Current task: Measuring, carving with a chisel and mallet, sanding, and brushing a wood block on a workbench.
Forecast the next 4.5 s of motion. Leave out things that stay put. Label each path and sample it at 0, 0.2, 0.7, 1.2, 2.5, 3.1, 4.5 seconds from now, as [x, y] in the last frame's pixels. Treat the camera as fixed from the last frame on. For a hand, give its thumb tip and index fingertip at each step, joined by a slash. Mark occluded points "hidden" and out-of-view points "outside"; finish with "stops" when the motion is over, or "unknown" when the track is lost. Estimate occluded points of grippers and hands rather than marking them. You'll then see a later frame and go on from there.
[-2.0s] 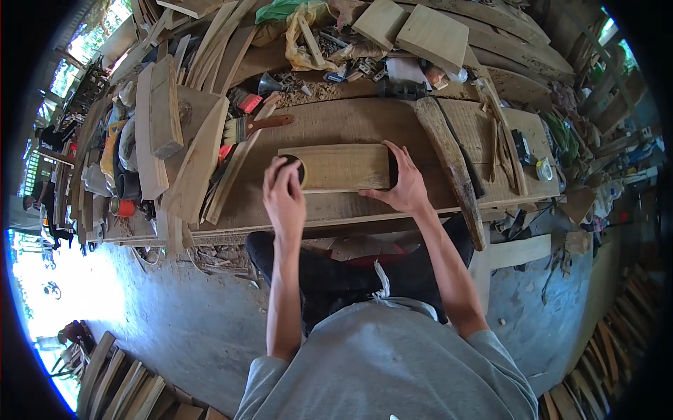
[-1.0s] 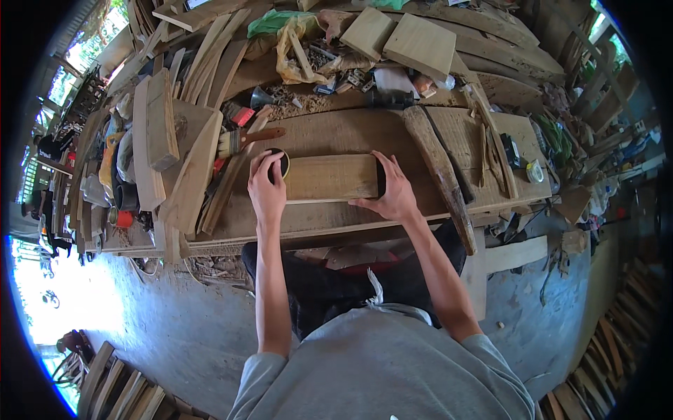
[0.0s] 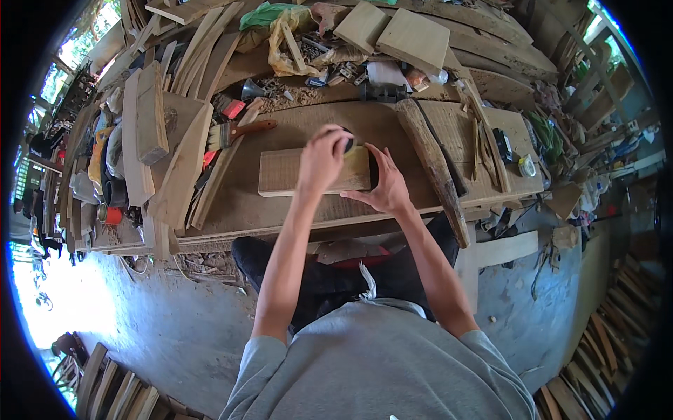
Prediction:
round black sanding pad: [339, 141] [337, 153] [337, 154] [307, 151] [288, 155] [312, 175] [271, 160]
left hand: [345, 138]/[348, 136] [343, 159]/[346, 157] [343, 158]/[348, 156] [313, 153]/[317, 148] [300, 157]/[303, 151] [318, 181]/[321, 174] [276, 159]/[277, 154]

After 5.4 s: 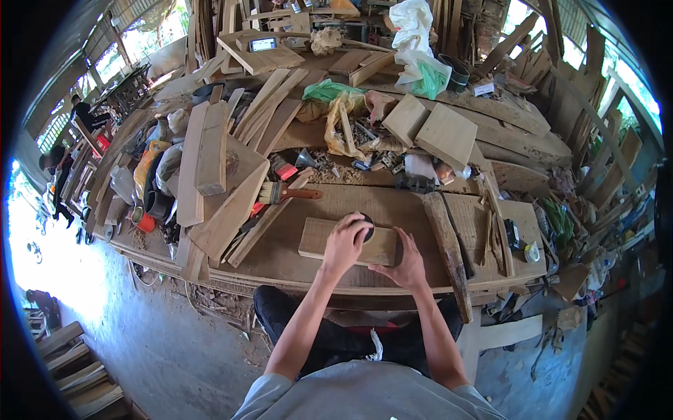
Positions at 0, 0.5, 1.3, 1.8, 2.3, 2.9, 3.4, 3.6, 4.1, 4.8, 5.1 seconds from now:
round black sanding pad: [360, 228] [332, 217] [324, 238] [350, 226] [379, 246] [383, 251] [352, 248] [314, 233] [362, 240] [344, 224] [374, 246]
left hand: [366, 230]/[369, 226] [338, 218]/[341, 214] [326, 244]/[332, 239] [356, 230]/[358, 225] [384, 250]/[387, 246] [383, 255]/[388, 250] [356, 255]/[360, 251] [318, 233]/[321, 227] [366, 242]/[371, 238] [347, 224]/[352, 220] [378, 252]/[383, 247]

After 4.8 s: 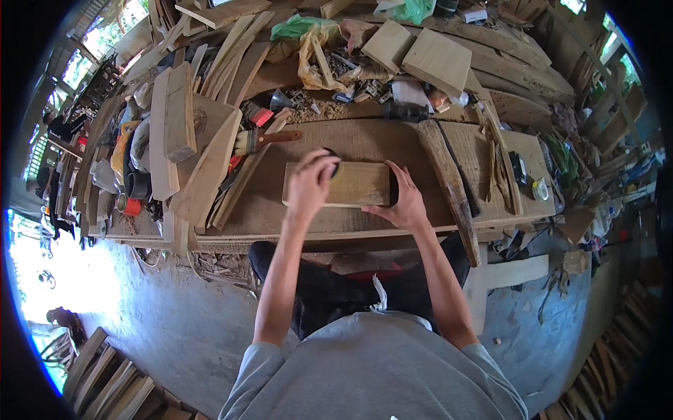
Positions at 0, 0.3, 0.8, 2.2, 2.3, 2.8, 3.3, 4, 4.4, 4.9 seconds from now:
rectangular wood block: [338, 184] [337, 183] [337, 183] [338, 184] [334, 184] [336, 184] [352, 184] [349, 188] [352, 183] [355, 187]
round black sanding pad: [327, 163] [364, 184] [330, 161] [302, 187] [285, 186] [304, 175] [333, 171] [354, 191] [393, 185] [343, 180]
left hand: [331, 162]/[335, 157] [369, 190]/[373, 184] [335, 161]/[338, 157] [307, 194]/[312, 186] [289, 187]/[293, 180] [311, 174]/[313, 167] [339, 172]/[342, 166] [324, 202]/[298, 164] [327, 211]/[296, 167] [329, 218]/[297, 171]
right hand: [364, 210]/[391, 161] [366, 208]/[389, 161] [364, 210]/[391, 162] [365, 211]/[391, 161] [362, 210]/[387, 160] [363, 211]/[389, 161] [383, 208]/[402, 158] [342, 205]/[345, 181] [382, 189]/[384, 173] [332, 185]/[334, 171]

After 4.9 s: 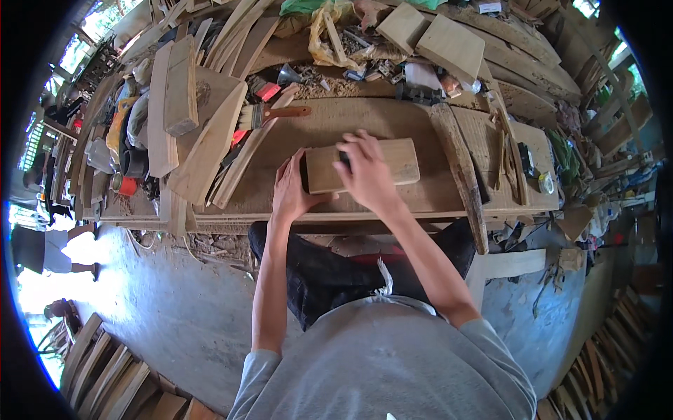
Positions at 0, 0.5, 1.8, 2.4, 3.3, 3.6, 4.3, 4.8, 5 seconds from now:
round black sanding pad: [352, 157] [397, 137] [330, 181] [312, 152] [390, 151] [337, 175] [327, 187] [316, 158] [336, 144]
left hand: [334, 197]/[302, 147] [337, 193]/[301, 145] [327, 192]/[304, 147] [331, 191]/[306, 148] [336, 191]/[301, 146] [334, 192]/[300, 147] [321, 188]/[297, 149] [328, 188]/[298, 147] [331, 192]/[297, 151]
right hand: [340, 162]/[342, 147] [384, 136]/[392, 126] [322, 194]/[326, 178] [303, 155]/[307, 135] [383, 149]/[380, 135] [329, 178]/[329, 161] [314, 191]/[314, 176] [300, 164]/[306, 146] [319, 151]/[325, 133]

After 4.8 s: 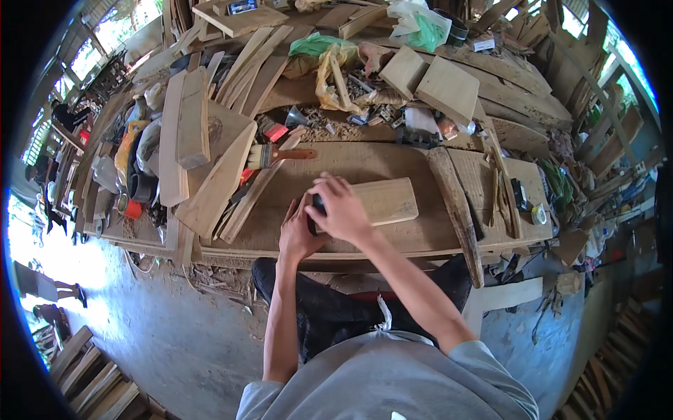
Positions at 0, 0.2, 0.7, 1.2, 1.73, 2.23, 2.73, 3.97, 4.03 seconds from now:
round black sanding pad: [324, 202] [343, 189] [332, 194] [327, 221] [358, 212] [358, 178] [415, 181] [372, 183] [345, 200]
right hand: [309, 206]/[315, 190] [327, 195]/[333, 179] [318, 197]/[324, 183] [318, 226]/[323, 211] [347, 218]/[352, 201] [348, 178]/[354, 166] [398, 177]/[406, 169] [358, 182]/[365, 173] [339, 196]/[345, 187]

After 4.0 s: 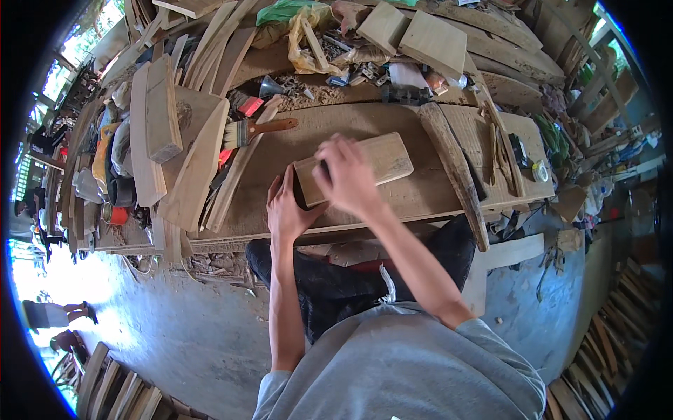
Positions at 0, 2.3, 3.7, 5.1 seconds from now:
round black sanding pad: [330, 169] [434, 187] stops
paintbrush with reddish-brown handle: [256, 129] [256, 129] [418, 201] [339, 152]
left hand: [326, 204]/[290, 164] [332, 201]/[292, 161] [408, 217]/[418, 202] [330, 203]/[293, 161]

